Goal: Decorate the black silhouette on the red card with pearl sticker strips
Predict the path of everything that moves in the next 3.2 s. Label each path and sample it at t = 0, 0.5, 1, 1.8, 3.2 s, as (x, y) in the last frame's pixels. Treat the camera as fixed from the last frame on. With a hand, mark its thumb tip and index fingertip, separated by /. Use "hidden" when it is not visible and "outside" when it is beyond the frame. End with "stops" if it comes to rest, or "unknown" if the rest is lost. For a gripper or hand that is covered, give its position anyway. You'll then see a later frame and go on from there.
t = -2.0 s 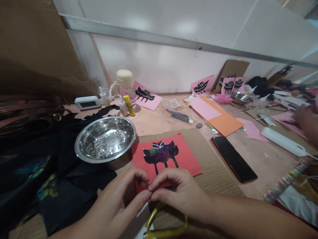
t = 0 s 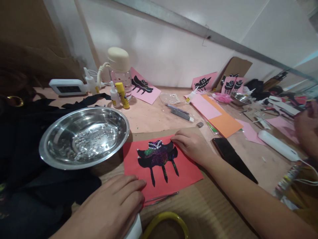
small pearl sticker strip: (171, 140) (152, 156) (137, 155) (133, 157) hidden
left hand: (138, 198)/(144, 200) (137, 199)/(147, 200) (131, 194)/(148, 198) (135, 192)/(142, 201) (119, 204)/(129, 194)
right hand: (175, 140)/(171, 141) (159, 157)/(156, 157) (147, 159)/(145, 161) (146, 157)/(142, 160) (149, 163)/(142, 163)

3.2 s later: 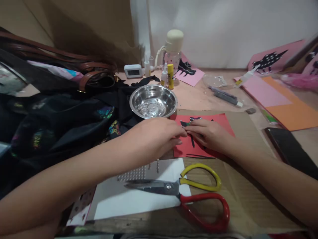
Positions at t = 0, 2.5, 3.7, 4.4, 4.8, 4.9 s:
scissors with red and yellow handles: (179, 189) (214, 193) (201, 163) (198, 163) (211, 168) (210, 190)
clear sheet of pearl stickers: (138, 171) (143, 167) stops
left hand: (178, 141)/(182, 140) (153, 150)/(153, 154) (154, 153)/(155, 148) (154, 153)/(155, 149) (152, 144)/(155, 143) (153, 144)/(155, 143)
right hand: (191, 131)/(184, 131) (230, 200)/(207, 183) (204, 181)/(197, 167) (206, 178)/(198, 171) (216, 189)/(200, 168) (221, 205)/(197, 179)

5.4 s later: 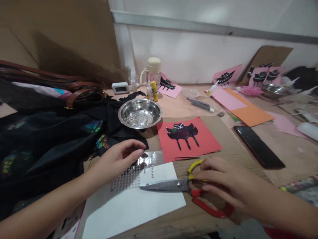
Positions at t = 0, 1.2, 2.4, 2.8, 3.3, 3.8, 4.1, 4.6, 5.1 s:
clear sheet of pearl stickers: (136, 173) (133, 173) (133, 173) (133, 173) (133, 173) (133, 173) (133, 173) (134, 174) (141, 177)
short pearl sticker strip: hidden (177, 131) (171, 133) (172, 134) (171, 134) (171, 133) stops
left hand: (147, 149)/(147, 148) (163, 149)/(165, 149) (157, 149)/(162, 147) (156, 149)/(163, 147) (156, 150)/(162, 147) (157, 147)/(161, 147) (157, 145)/(161, 145) (142, 159)/(145, 158) (145, 172)/(144, 170)
right hand: (204, 185)/(193, 182) (180, 131)/(177, 132) (175, 133)/(172, 135) (177, 135)/(173, 135) (175, 136)/(171, 135) (180, 137)/(173, 135) (189, 145)/(181, 143) (188, 189)/(176, 190) (162, 192)/(159, 192)

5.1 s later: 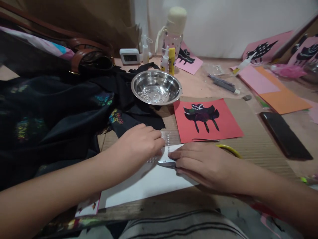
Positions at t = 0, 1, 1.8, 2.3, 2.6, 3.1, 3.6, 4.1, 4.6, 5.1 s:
metal tweezers: (206, 140) (206, 140) (200, 140) (169, 145) (167, 144) (167, 145) (165, 148) (166, 145) (164, 148) (166, 147)
clear sheet of pearl stickers: (155, 155) (153, 152) (152, 149) (152, 151) stops
left hand: (160, 151)/(159, 149) (158, 141)/(162, 141) (158, 140)/(160, 141) (156, 140)/(159, 142) stops
right hand: (181, 172)/(176, 171) (183, 170)/(175, 166) (203, 140)/(203, 141) (176, 142)/(172, 145) (172, 143)/(169, 144) (172, 144)/(167, 146) (169, 148)/(165, 149) (171, 144)/(169, 147) (168, 146)/(165, 148) (169, 146)/(172, 147)

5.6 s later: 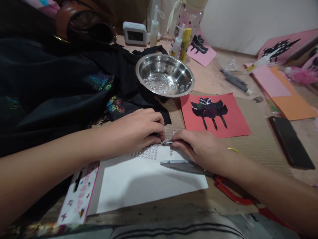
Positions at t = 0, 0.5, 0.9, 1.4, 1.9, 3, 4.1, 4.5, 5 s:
metal tweezers: (170, 143) (170, 143) (170, 142) (171, 142) (171, 144) (171, 139) (171, 139) (174, 135) (173, 138)
left hand: (159, 138)/(163, 141) (159, 136)/(163, 141) (160, 137)/(164, 140) (160, 136)/(164, 141) (161, 136)/(164, 140) (164, 143)/(162, 136) (162, 137)/(163, 138) stops
right hand: (173, 143)/(174, 142) (175, 144)/(175, 143) (174, 146)/(175, 145) (176, 144)/(176, 143) (178, 146)/(175, 144) (177, 139)/(173, 138) (178, 140)/(172, 138) (182, 137)/(174, 135) (180, 139)/(173, 138)

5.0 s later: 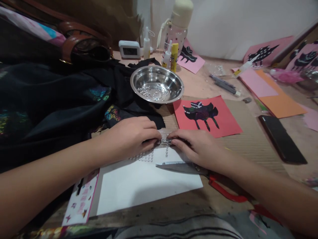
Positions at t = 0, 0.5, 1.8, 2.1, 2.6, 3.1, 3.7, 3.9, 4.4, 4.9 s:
metal tweezers: (167, 141) (167, 153) (166, 156) (166, 155) (166, 149) (165, 148) (165, 147) (166, 150) (165, 149) (166, 147)
left hand: (155, 139)/(158, 140) (155, 148)/(157, 142) (156, 151)/(155, 156) (153, 149)/(155, 152) (153, 147)/(158, 145) (154, 146)/(160, 145) (154, 147)/(160, 146) (153, 147)/(160, 145) (154, 147)/(161, 146) (156, 143)/(159, 144)
right hand: (174, 141)/(168, 141) (171, 152)/(164, 148) (171, 157)/(160, 150) (170, 154)/(165, 150) (171, 147)/(171, 148) (171, 147)/(173, 148) (170, 148)/(173, 149) (170, 150)/(173, 151) (168, 150)/(172, 151) (172, 147)/(174, 148)

